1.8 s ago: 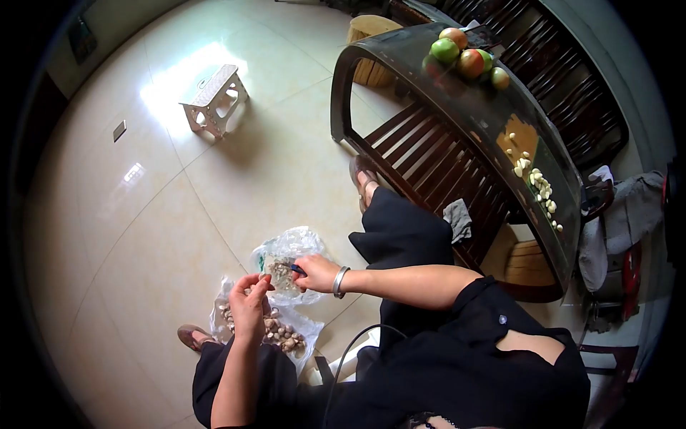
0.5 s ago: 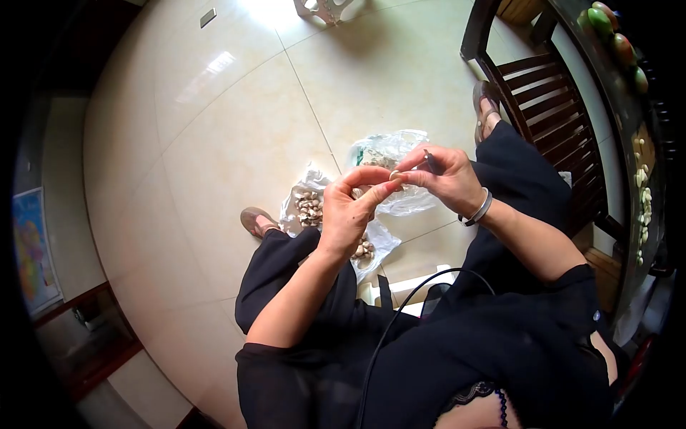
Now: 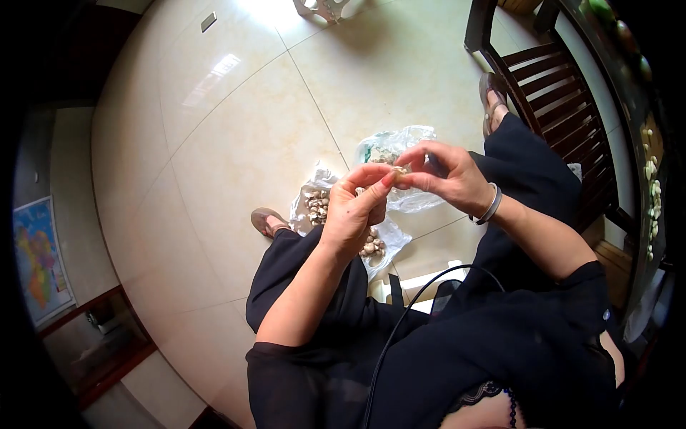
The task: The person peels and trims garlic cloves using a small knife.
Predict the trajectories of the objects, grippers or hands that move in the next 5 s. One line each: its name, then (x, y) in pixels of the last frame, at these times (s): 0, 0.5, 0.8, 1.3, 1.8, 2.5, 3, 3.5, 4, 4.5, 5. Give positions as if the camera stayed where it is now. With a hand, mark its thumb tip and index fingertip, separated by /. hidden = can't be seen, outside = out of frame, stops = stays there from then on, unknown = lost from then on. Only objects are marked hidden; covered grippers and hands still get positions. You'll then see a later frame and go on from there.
small dark-handled knife: (433, 164) (435, 165) (438, 164) (435, 167) (424, 183) (424, 195) (435, 175) (434, 170) (421, 177) (418, 180) (419, 187)
garlic clove: (398, 172) (397, 172) (400, 173) (400, 177) (395, 175) (392, 177) (400, 186) (401, 179) (401, 190) (399, 193) (399, 197)
left hand: (386, 179)/(393, 174) (395, 181)/(390, 171) (398, 184)/(394, 177) (392, 180)/(395, 174) (384, 179)/(390, 169) (383, 177)/(391, 169) (390, 181)/(395, 182) (392, 196)/(395, 176) (390, 196)/(395, 186) (387, 199)/(392, 187) (391, 202)/(394, 185)
right hand: (408, 180)/(405, 167) (409, 175)/(411, 162) (410, 177)/(413, 163) (411, 179)/(414, 165) (412, 186)/(412, 176) (408, 191)/(409, 184) (408, 193)/(405, 173) (410, 183)/(414, 171) (409, 199)/(417, 181) (411, 203)/(421, 183) (411, 208)/(422, 192)

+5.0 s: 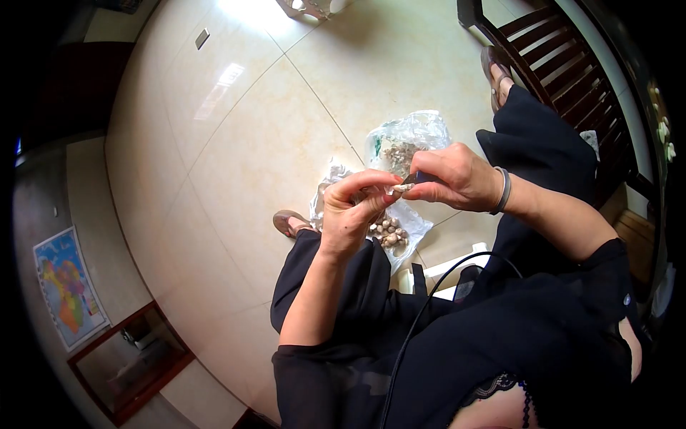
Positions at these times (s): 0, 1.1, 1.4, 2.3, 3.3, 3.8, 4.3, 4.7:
small dark-handled knife: (418, 178) (414, 182) (412, 177) (420, 150) (414, 156) (411, 161) (410, 165) (439, 144)
garlic clove: (400, 190) (396, 192) (395, 186) (397, 169) (401, 166) (396, 163) stops
left hand: (393, 196)/(394, 179) (395, 198)/(397, 187) (390, 191)/(394, 184) (390, 178)/(394, 165) (395, 178)/(399, 164) (388, 178)/(390, 165) (385, 174)/(392, 160) (385, 173)/(394, 160)
right hand: (411, 201)/(423, 182) (411, 199)/(427, 181) (411, 195)/(432, 174) (410, 179)/(417, 148) (408, 169)/(433, 156) (402, 178)/(432, 161) (403, 182)/(427, 161) (413, 155)/(410, 139)

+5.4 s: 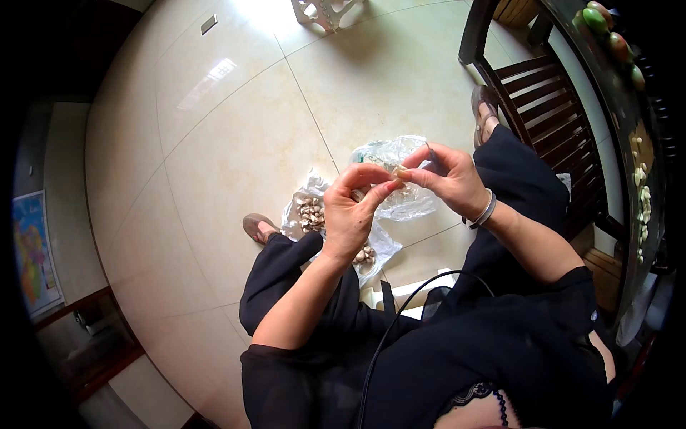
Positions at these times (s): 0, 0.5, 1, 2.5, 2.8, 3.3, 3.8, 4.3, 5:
small dark-handled knife: (434, 159) (438, 156) (420, 182) (427, 187) (434, 170) (430, 173) (409, 183) stops
garlic clove: (399, 172) (402, 170) (399, 179) (398, 181) (398, 184) (398, 193) stops
left hand: (393, 185)/(388, 175) (386, 183)/(389, 178) (390, 187)/(392, 178) (385, 185)/(385, 183) (378, 177)/(384, 174) (386, 188)/(399, 183) (382, 189)/(392, 184) stops
right hand: (408, 174)/(406, 169) (413, 170)/(408, 164) (414, 185)/(409, 169) (411, 189)/(409, 173) (407, 190)/(405, 177) (407, 196)/(398, 179) (402, 201)/(413, 183) (401, 203)/(414, 193) (398, 202)/(422, 190)

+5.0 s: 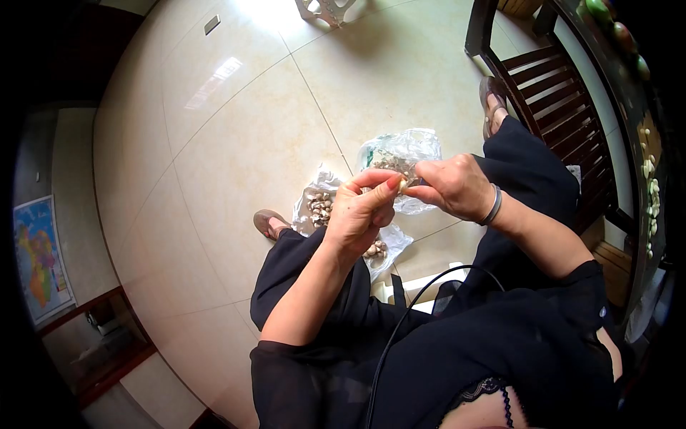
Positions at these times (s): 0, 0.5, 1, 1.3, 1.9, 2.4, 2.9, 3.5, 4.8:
small dark-handled knife: (416, 181) (416, 179) (415, 174) (413, 181) (415, 177) (431, 162) (424, 172) (429, 164) (418, 168)
garlic clove: (403, 184) (399, 177) (400, 179) (399, 177) (398, 176) (392, 171) (397, 170) (392, 167) (387, 174)
left hand: (390, 181)/(399, 178) (386, 177)/(391, 170) (388, 178)/(392, 172) (385, 176)/(390, 172) (386, 177)/(392, 172) (381, 172)/(383, 167) (398, 176)/(397, 162) (380, 173)/(386, 162) (372, 176)/(387, 165)
right hand: (407, 196)/(431, 183) (404, 199)/(431, 180) (405, 189)/(432, 174) (404, 193)/(432, 178) (404, 191)/(431, 177) (404, 189)/(414, 162) (408, 178)/(413, 167) (410, 173)/(414, 167) (408, 181)/(420, 174)

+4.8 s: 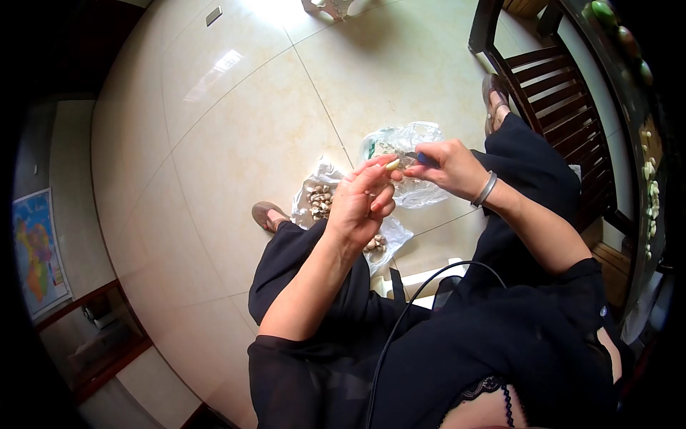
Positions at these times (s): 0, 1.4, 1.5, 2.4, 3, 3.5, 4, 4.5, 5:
small dark-handled knife: (423, 160) hidden hidden (440, 151) (434, 155) (426, 169) (438, 150) stops
left hand: (378, 165)/(394, 155) (406, 164)/(422, 171) (411, 167)/(424, 167) (381, 150)/(395, 152) (382, 152)/(388, 151) (397, 161)/(393, 146) (387, 159)/(396, 149) (392, 165)/(392, 161) (387, 160)/(392, 149)
right hand: (413, 173)/(425, 166) (635, 121)/(638, 122) (579, 103)/(582, 101) (407, 153)/(407, 153) (410, 141)/(404, 147) (406, 150)/(402, 157) (410, 149)/(405, 138) (406, 156)/(405, 155) (406, 159)/(406, 157)

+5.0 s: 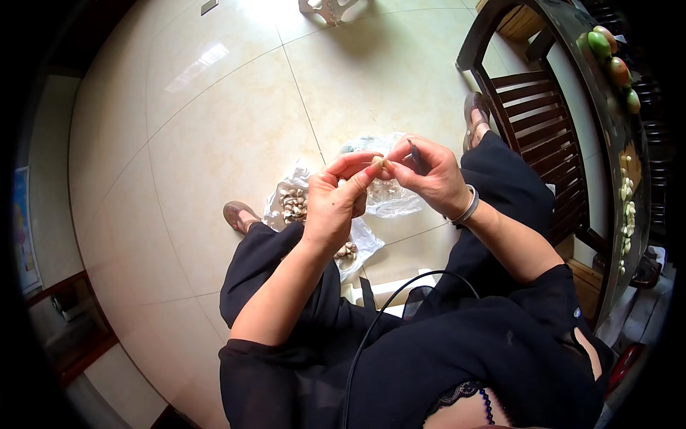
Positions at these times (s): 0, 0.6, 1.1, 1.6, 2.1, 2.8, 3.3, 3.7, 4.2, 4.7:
small dark-handled knife: (418, 159) (411, 164) (394, 162) (395, 166) (396, 171) (410, 162) (421, 159) (420, 163) (399, 162) (393, 170)
garlic clove: (378, 161) (370, 161) (376, 166) (381, 175) (380, 172) (378, 163) (386, 169) (386, 174) (374, 170) (381, 175)
left hand: (372, 167)/(377, 156) (359, 160)/(367, 152) (363, 166)/(371, 158) (371, 174)/(382, 160) (366, 170)/(378, 158) (376, 173)/(372, 157) (363, 160)/(384, 169) (371, 171)/(382, 175) (360, 165)/(370, 166) (365, 171)/(368, 170)
right hand: (390, 168)/(390, 166) (388, 175)/(393, 175) (386, 172)/(392, 155) (383, 178)/(402, 164) (383, 182)/(402, 171) (388, 176)/(396, 167) (395, 173)/(391, 166) (393, 182)/(388, 169) (395, 175)/(394, 166) (387, 184)/(399, 175)

